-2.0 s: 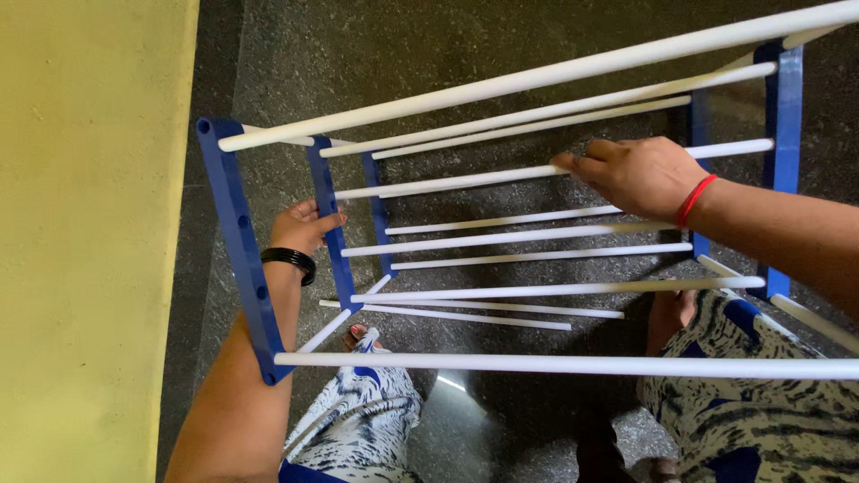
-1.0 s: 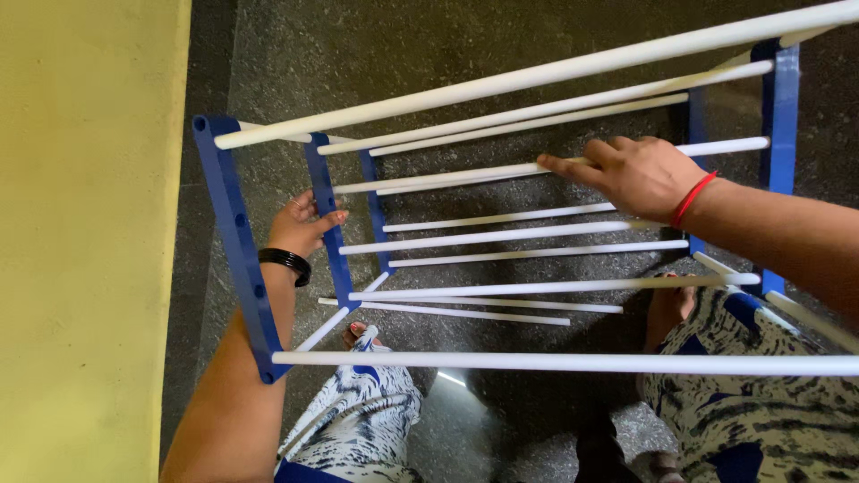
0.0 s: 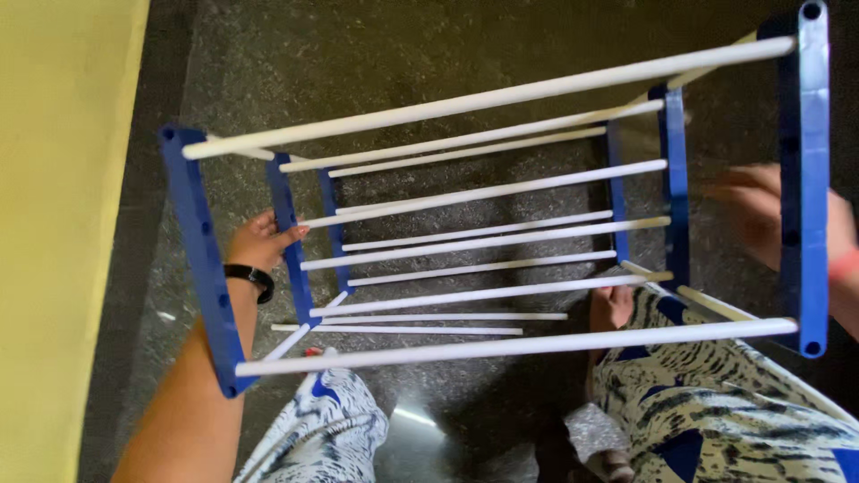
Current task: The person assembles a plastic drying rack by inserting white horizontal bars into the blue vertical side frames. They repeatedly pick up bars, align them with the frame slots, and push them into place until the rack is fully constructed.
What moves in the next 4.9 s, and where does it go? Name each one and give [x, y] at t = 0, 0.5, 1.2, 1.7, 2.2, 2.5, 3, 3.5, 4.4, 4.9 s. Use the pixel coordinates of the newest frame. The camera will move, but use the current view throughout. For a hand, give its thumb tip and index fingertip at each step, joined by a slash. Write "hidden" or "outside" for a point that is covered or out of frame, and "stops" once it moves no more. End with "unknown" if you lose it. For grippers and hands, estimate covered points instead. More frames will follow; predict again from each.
blue and white plastic rack: [483, 221] [483, 221] [467, 231] [466, 233] [468, 225] stops
white plastic bar: [483, 193] [483, 193] [530, 190] [522, 192] [511, 189] [508, 190] [495, 194] [491, 195] [478, 200] [465, 205]
left hand: [303, 232]/[295, 221] [331, 215]/[323, 205] [340, 238]/[328, 228] [345, 240]/[338, 226] [347, 236]/[339, 225] [345, 234]/[339, 222] [347, 231]/[335, 221] [342, 238]/[331, 232] [341, 235]/[337, 233] [344, 243]/[336, 232]
right hand: [711, 227]/[678, 196] [453, 215]/[425, 197] [342, 225]/[340, 222] [332, 223]/[338, 221] [332, 227]/[339, 226] [333, 225]/[339, 220] [330, 226]/[336, 222] [338, 226]/[352, 227] [340, 222]/[348, 223] [334, 224]/[344, 223]

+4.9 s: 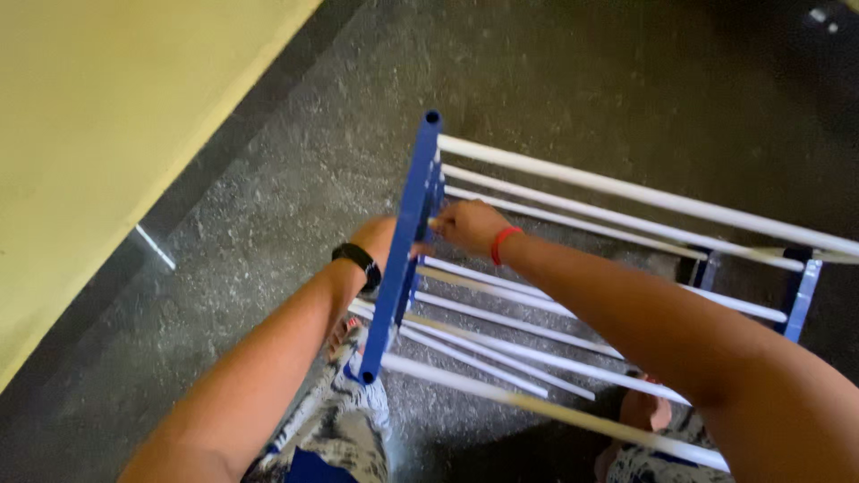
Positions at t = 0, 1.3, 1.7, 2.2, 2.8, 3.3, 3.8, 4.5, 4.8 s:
blue and white plastic rack: [604, 284] [598, 286] [619, 294] [533, 263] [526, 239] [513, 228] [510, 214] [586, 227] [589, 226]
white plastic bar: [607, 268] [640, 248] stops
left hand: [429, 244]/[420, 230] [436, 205]/[429, 199] [352, 196]/[355, 188] [358, 210]/[376, 216] [351, 178]/[370, 181] [332, 211]/[357, 227] [307, 215]/[332, 221] [386, 177]/[373, 126] [391, 165]/[372, 120]
right hand: [433, 224]/[437, 226] [454, 183]/[456, 183] [683, 276]/[654, 242] [744, 297]/[705, 285] [727, 258]/[700, 241] [719, 273]/[685, 269] [771, 273]/[738, 252] outside outside

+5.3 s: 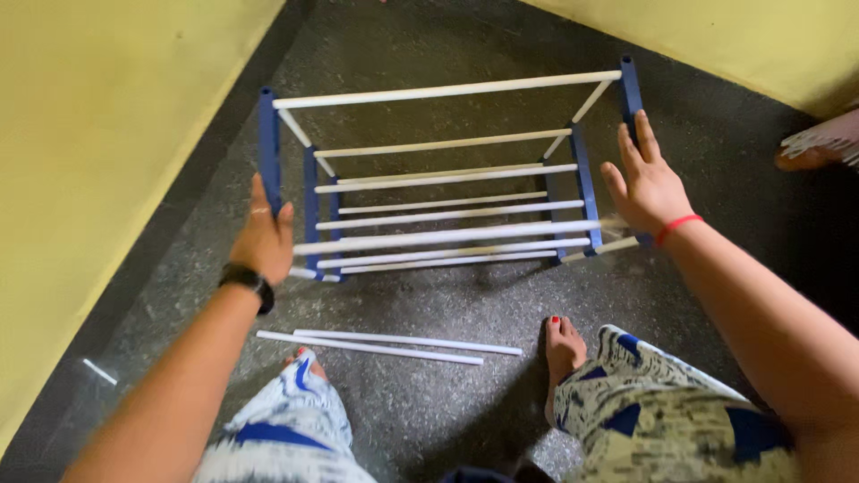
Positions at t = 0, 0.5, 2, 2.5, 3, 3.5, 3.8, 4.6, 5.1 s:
blue and white plastic rack: [450, 190] [453, 168] [439, 252] [441, 208] [435, 217] stops
white plastic bar: [370, 347] [370, 347] [370, 347] [370, 347] [370, 347] [379, 340] [383, 335] [383, 382] [616, 50]
white plastic bar: [407, 341] [407, 341] [407, 341] [407, 341] [407, 341] [407, 341] [406, 327] outside outside
left hand: [287, 206]/[247, 176] [252, 307]/[243, 269] [275, 259]/[278, 244] [298, 272]/[306, 263] [221, 320]/[203, 283] [187, 336]/[170, 313] [205, 327]/[204, 300] [80, 405]/outside [476, 413]/[508, 365]
right hand: [606, 167]/[626, 125] [524, 228]/[527, 194] [549, 158]/[524, 142] [559, 213]/[527, 196] [477, 294]/[466, 284] [441, 349]/[444, 348] [453, 333]/[442, 318] [553, 415]/[544, 398] [459, 400]/[449, 349]

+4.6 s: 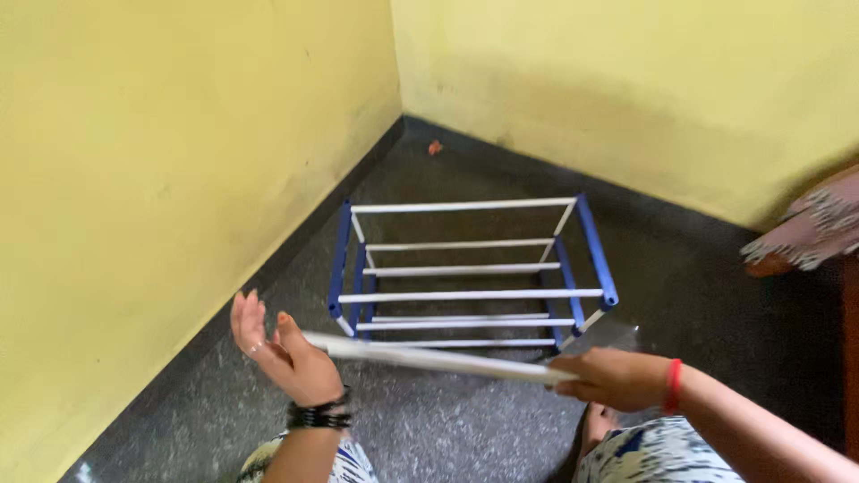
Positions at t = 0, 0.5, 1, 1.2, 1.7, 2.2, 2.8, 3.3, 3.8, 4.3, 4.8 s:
blue and white plastic rack: [466, 275] [466, 275] [466, 275] [466, 275] [471, 273] [496, 298] [497, 303] [500, 302] [497, 302] [504, 306] [467, 294]
white plastic bar: [436, 360] [569, 157] [549, 207] [610, 161] [594, 202] [602, 223] [534, 296] [533, 295] [527, 298] [519, 301] [476, 289]
white plastic bar: [463, 365] [529, 261] [317, 218] [281, 244] [321, 282] [310, 283] [320, 283] [331, 287] [338, 283] [342, 282] [353, 227]
left hand: [285, 314]/[254, 294] [501, 348]/[522, 330] [346, 271]/[349, 263] [304, 271]/[304, 268] [341, 288]/[333, 283] [322, 284]/[327, 291] [336, 289]/[330, 287] [344, 289]/[341, 283] [348, 294]/[344, 285] [352, 294]/[349, 287] [417, 266]/[431, 256]
right hand: [558, 394]/[553, 392] [489, 370]/[483, 338] [560, 266]/[547, 266] [616, 227]/[603, 236] [610, 280]/[626, 261] [646, 275]/[655, 271] [558, 305]/[548, 294] [554, 305]/[547, 295] [549, 305]/[539, 295] [545, 308]/[537, 302] [468, 337]/[471, 292]

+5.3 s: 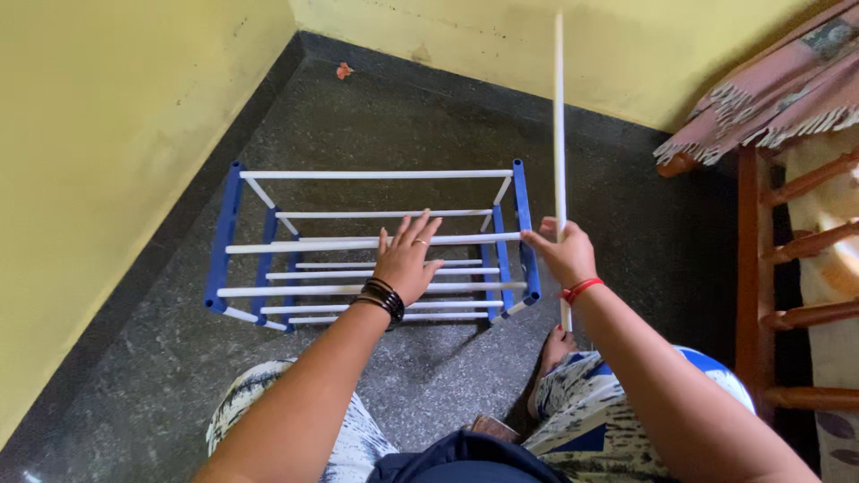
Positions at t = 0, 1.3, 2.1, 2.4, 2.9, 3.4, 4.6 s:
blue and white plastic rack: [380, 248] [363, 244] [362, 249] [365, 253] [382, 257] [396, 254] [417, 277]
white plastic bar: [376, 243] [363, 248] [360, 251] [364, 252] [371, 244] stops
white plastic bar: [561, 174] [521, 231] [520, 227] [521, 224] [543, 218] [506, 145] [437, 237]
left hand: [442, 261]/[437, 218] [423, 250]/[453, 248] [448, 257]/[464, 250] [441, 256]/[461, 246] [280, 219]/[264, 205] [228, 265]/[231, 250] [253, 269]/[236, 248]
right hand: [525, 234]/[545, 223] [521, 243]/[522, 255] [520, 244]/[514, 264] [522, 241]/[514, 260] [532, 230]/[528, 249] [542, 241]/[545, 234] [469, 240]/[467, 232]

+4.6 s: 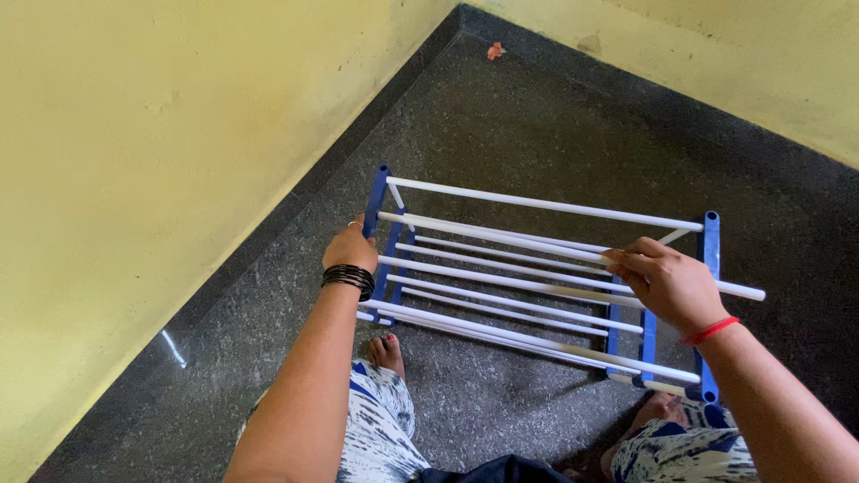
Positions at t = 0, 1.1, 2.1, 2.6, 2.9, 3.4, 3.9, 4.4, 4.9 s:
blue and white plastic rack: [526, 284] [526, 287] [496, 264] [487, 266] [487, 268] [482, 269] [483, 268] [502, 282] [511, 284]
white plastic bar: [572, 254] [565, 251] [499, 231] [487, 236] [487, 239] [487, 239] [490, 239] [519, 242] [519, 242]
left hand: [369, 240]/[357, 215] [371, 240]/[361, 215] [536, 246]/[540, 214] [530, 242]/[547, 242] [534, 248]/[547, 244] [534, 248]/[546, 246] [532, 249]/[548, 245] [488, 228]/[491, 193] [362, 238]/[346, 211]
right hand: [613, 267]/[610, 257] [611, 263]/[606, 257] [689, 248]/[660, 260] [674, 264]/[653, 269] [674, 262]/[667, 273] [672, 274]/[645, 282] [668, 275]/[646, 283] [688, 281]/[709, 252] [634, 276]/[625, 259]

